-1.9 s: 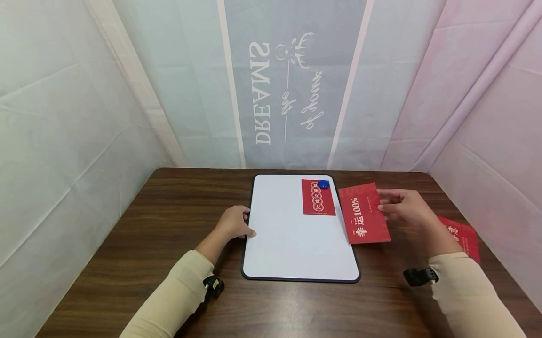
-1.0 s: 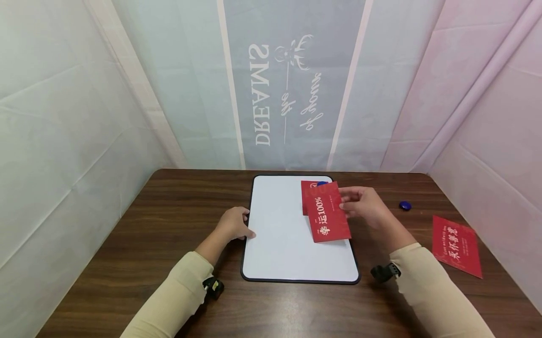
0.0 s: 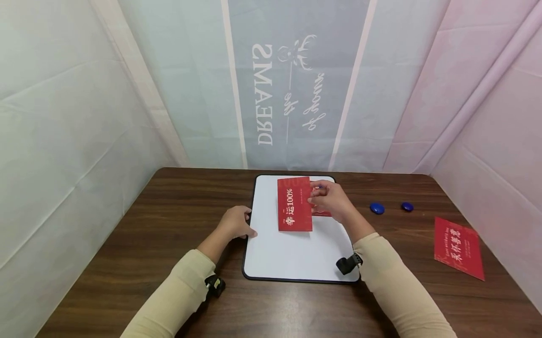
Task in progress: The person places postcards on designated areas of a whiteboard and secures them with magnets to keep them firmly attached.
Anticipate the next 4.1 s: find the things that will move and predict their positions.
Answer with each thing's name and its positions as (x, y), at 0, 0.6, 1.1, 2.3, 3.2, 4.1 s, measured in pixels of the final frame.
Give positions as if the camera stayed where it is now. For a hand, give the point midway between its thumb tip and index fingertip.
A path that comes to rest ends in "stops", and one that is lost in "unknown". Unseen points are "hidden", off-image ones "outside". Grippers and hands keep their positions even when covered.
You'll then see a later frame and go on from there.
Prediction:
red postcard reading 幸运100%: (295, 204) (284, 200) (280, 203) (281, 208) stops
right hand: (312, 191) (301, 188) (298, 192) (291, 202) (291, 199) (295, 200)

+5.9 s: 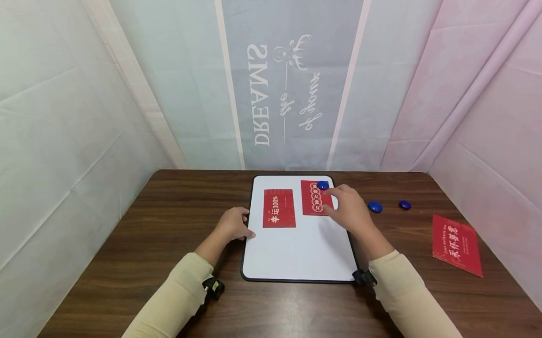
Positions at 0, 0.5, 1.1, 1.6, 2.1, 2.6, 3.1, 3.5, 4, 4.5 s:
round blue magnet: (375, 207) (375, 207) (375, 207) (375, 207) (373, 206) (372, 206) (371, 206) (369, 206) (366, 205) (357, 201)
right hand: (329, 202) (345, 202) (360, 204) (370, 204) (373, 204) (374, 208) (377, 209) (373, 208) (369, 208) (359, 206)

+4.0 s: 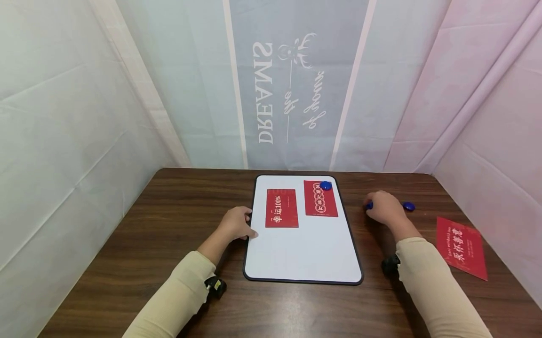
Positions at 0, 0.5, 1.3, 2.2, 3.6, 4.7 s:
round blue magnet: (370, 205) (361, 201) (346, 198) (326, 195) (292, 187) (283, 191)
right hand: (373, 208) (363, 205) (347, 202) (325, 201) (290, 192) (283, 195)

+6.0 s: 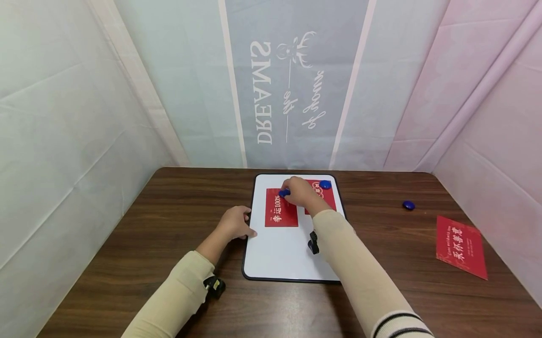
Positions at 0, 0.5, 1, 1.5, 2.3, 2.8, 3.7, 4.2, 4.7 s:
right hand: (286, 196) (288, 199) (292, 201) (295, 202) (306, 202) (314, 202) (329, 203) (341, 206) (359, 207)

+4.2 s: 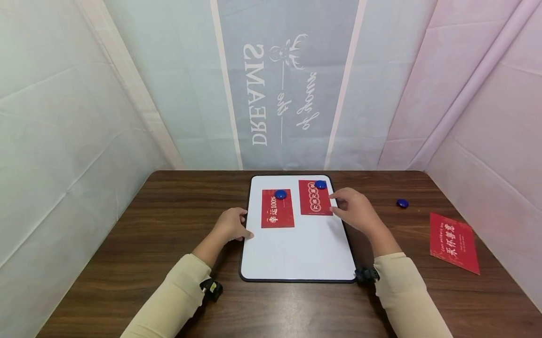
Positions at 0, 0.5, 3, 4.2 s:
red postcard reading 永怀善意: (453, 242) (453, 242) (455, 243) (443, 248)
right hand: (336, 205) (354, 206) (466, 244) (456, 251)

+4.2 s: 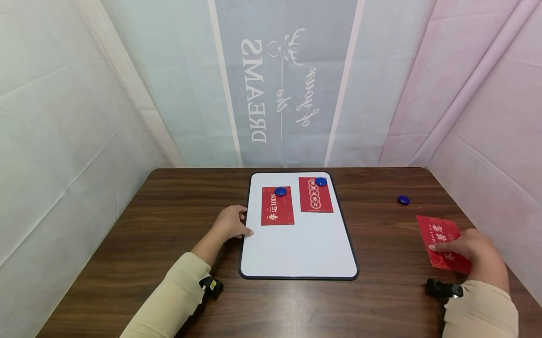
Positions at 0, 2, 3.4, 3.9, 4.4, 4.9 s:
red postcard reading 永怀善意: (445, 245) (429, 216) (362, 213) (345, 220) (330, 231) (322, 236)
right hand: (458, 248) (456, 213) (380, 199) (354, 204) (332, 213) (316, 223)

